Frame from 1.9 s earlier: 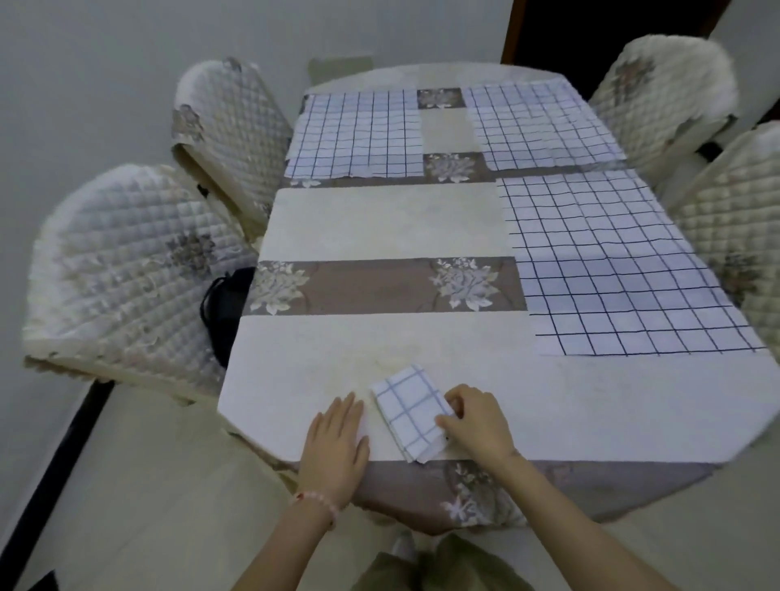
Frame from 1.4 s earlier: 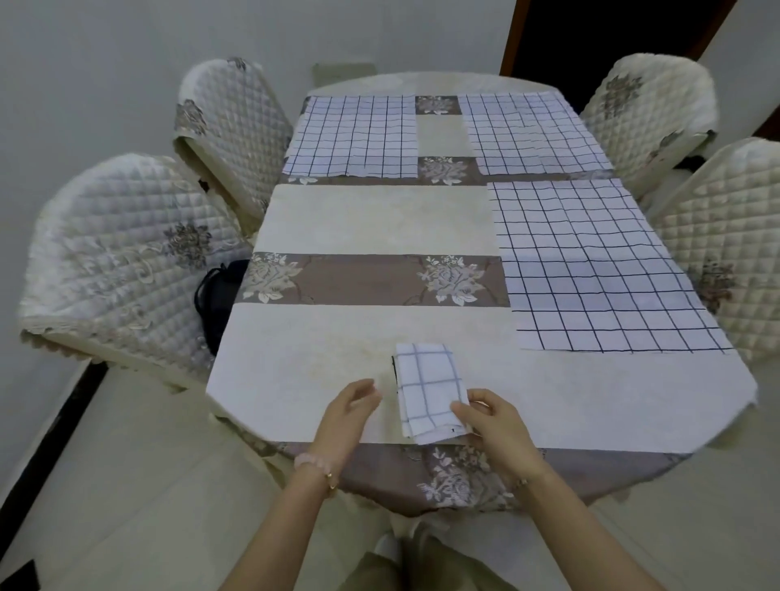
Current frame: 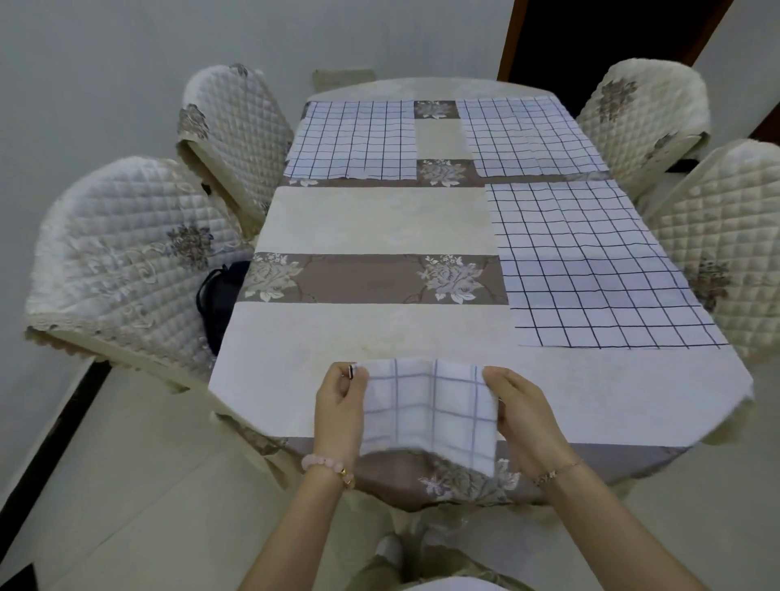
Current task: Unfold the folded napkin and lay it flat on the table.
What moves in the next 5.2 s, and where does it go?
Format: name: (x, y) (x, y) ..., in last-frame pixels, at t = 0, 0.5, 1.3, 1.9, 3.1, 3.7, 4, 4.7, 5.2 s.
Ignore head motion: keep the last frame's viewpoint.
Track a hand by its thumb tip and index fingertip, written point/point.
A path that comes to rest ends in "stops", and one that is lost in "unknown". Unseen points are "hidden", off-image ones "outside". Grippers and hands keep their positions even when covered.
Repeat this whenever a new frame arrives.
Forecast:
white grid-patterned napkin: (429, 411) (421, 418) (426, 395) (428, 409) (415, 411) (404, 407) (405, 404) (439, 394) (444, 408)
left hand: (362, 367)/(364, 383) (362, 379)/(350, 363) (445, 403)/(444, 417) (353, 365)/(356, 380) (397, 408)/(409, 391) (488, 452)/(471, 430) (451, 422)/(454, 439) (312, 314)/(315, 334) (326, 362)/(331, 373)
right hand: (481, 372)/(467, 381) (469, 420)/(450, 417) (439, 398)/(434, 397) (496, 382)/(488, 385) (482, 443)/(471, 436) (476, 439)/(463, 445) (472, 436)/(472, 441) (561, 354)/(551, 358) (552, 350)/(548, 351)

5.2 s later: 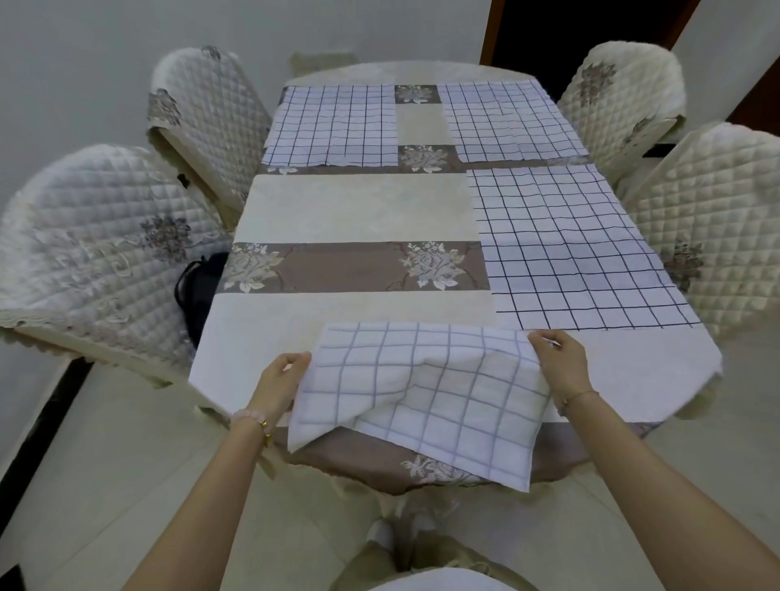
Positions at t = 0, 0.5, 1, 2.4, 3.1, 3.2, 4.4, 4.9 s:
white grid-patterned napkin: (427, 392) (436, 394) (460, 392) (385, 359) (399, 431) (398, 426) (356, 425) (193, 531)
left hand: (308, 351)/(313, 362) (327, 413)/(332, 408) (350, 394)/(359, 385) (201, 245)/(201, 258) (257, 332)/(243, 341) (257, 330)/(246, 343) (141, 425)/(131, 420) outside
right hand: (532, 333)/(528, 334) (535, 344)/(540, 338) (364, 402)/(362, 375) (550, 245)/(539, 255) (517, 315)/(506, 333) (517, 317)/(504, 333) (469, 322)/(470, 338) (299, 372)/(320, 373)

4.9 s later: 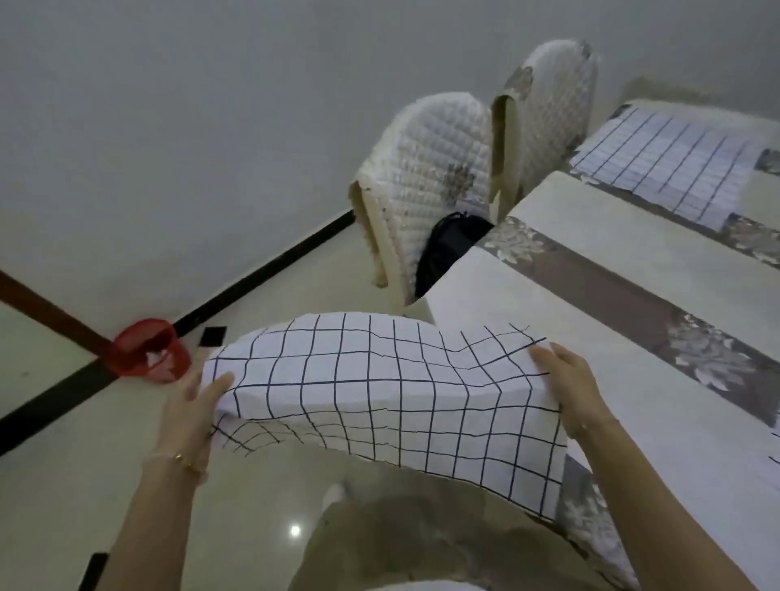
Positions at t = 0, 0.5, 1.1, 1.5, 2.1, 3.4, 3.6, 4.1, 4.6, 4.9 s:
white grid-patterned napkin: (396, 396) (233, 351) (229, 216) (272, 148) (380, 39) (566, 225) (575, 242) (578, 247) (579, 248) (581, 238)
left hand: (239, 371)/(236, 352) (99, 337)/(104, 331) (131, 196)/(132, 195) (199, 144)/(201, 144) (359, 21)/(361, 19) (639, 192)/(655, 196) (647, 212)/(659, 215) (652, 219)/(660, 220) (652, 222)/(661, 219) (643, 214)/(656, 214)
right hand: (533, 350)/(540, 365) (368, 285)/(357, 288) (311, 179)/(308, 191) (337, 133)/(341, 150) (452, 46)/(444, 56) (567, 328)/(567, 330) (574, 345)/(569, 351) (577, 346)/(566, 353) (576, 346)/(564, 354) (558, 333)/(561, 353)

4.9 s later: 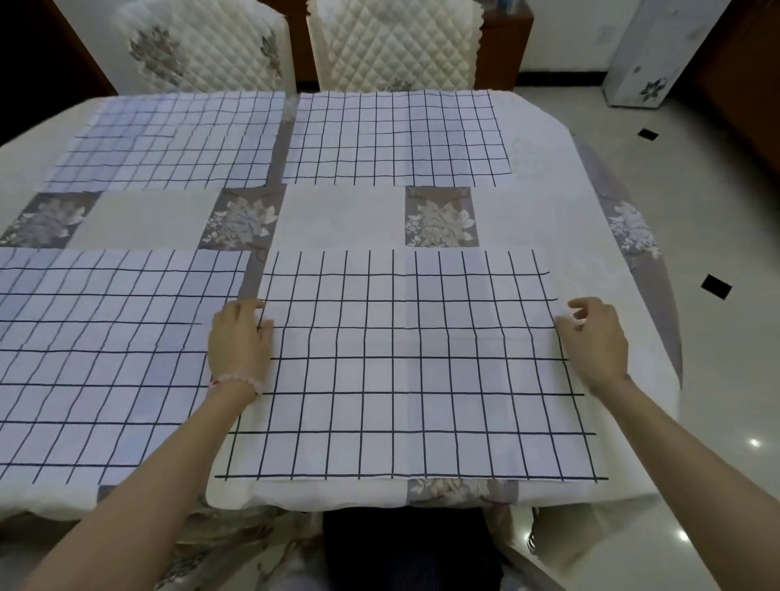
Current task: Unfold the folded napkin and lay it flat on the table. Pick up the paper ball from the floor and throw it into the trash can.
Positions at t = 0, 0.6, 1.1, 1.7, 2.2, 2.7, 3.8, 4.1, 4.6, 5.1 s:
left hand: (268, 324)/(259, 310) (309, 355)/(292, 311) (330, 422)/(334, 383) (288, 491)/(300, 449) (237, 540)/(245, 521) outside outside outside outside outside
right hand: (559, 318)/(568, 307) (534, 418)/(535, 375) (500, 349)/(492, 323) (502, 342)/(499, 312) (489, 435)/(475, 443) outside outside outside outside outside

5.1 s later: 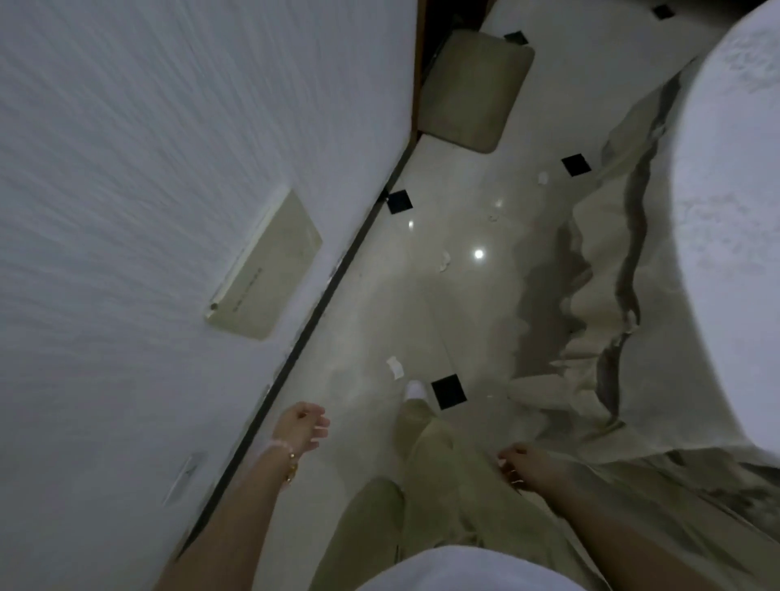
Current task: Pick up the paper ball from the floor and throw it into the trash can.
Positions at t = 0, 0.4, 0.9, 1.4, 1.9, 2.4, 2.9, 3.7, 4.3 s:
crumpled white paper ball: (395, 367) (395, 367) (398, 364) (395, 339) (381, 261) (403, 257) (410, 240) (430, 94) (459, 122)
crumpled white paper ball: (444, 261) (444, 261) (444, 261) (444, 261) (444, 261) (443, 262) (457, 251) (548, 120) (579, 170)
left hand: (317, 412)/(325, 417) (328, 392)/(335, 391) (401, 371)/(395, 359) (394, 337)/(395, 339) (384, 259)/(385, 261) (404, 257)/(405, 255) (412, 240)/(413, 238) (436, 95)/(434, 96) (459, 122)/(455, 116)
right hand: (505, 459)/(499, 469) (455, 322)/(444, 324) (445, 366)/(441, 368) (449, 349)/(445, 351) (455, 253)/(452, 253) (438, 269)/(445, 253) (456, 249)/(455, 255) (536, 125)/(538, 123) (573, 164)/(564, 168)

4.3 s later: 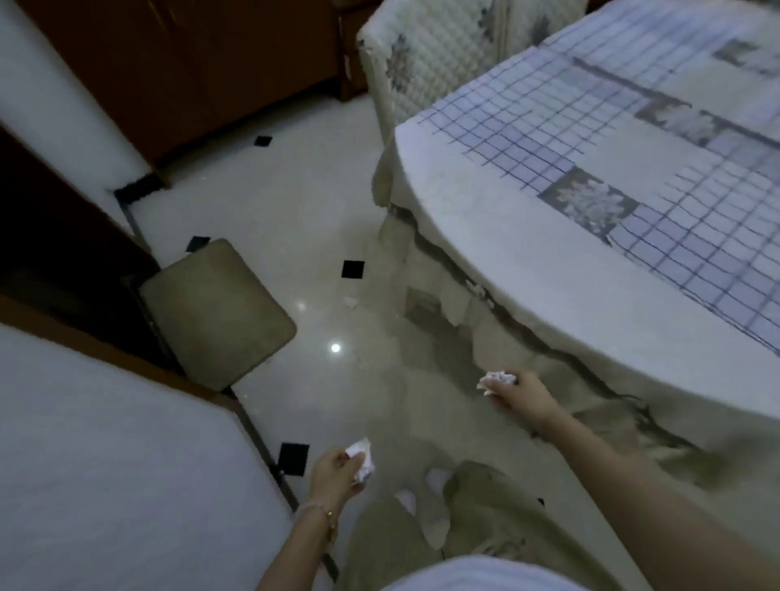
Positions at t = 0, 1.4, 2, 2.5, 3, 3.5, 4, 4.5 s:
crumpled white paper ball: (361, 458) (729, 569) outside outside outside outside outside outside
crumpled white paper ball: (496, 381) outside outside outside outside outside outside outside
left hand: (359, 455)/(357, 465) (746, 579)/(726, 567) outside outside outside outside outside outside
right hand: (484, 381)/(481, 390) outside outside outside outside outside outside outside

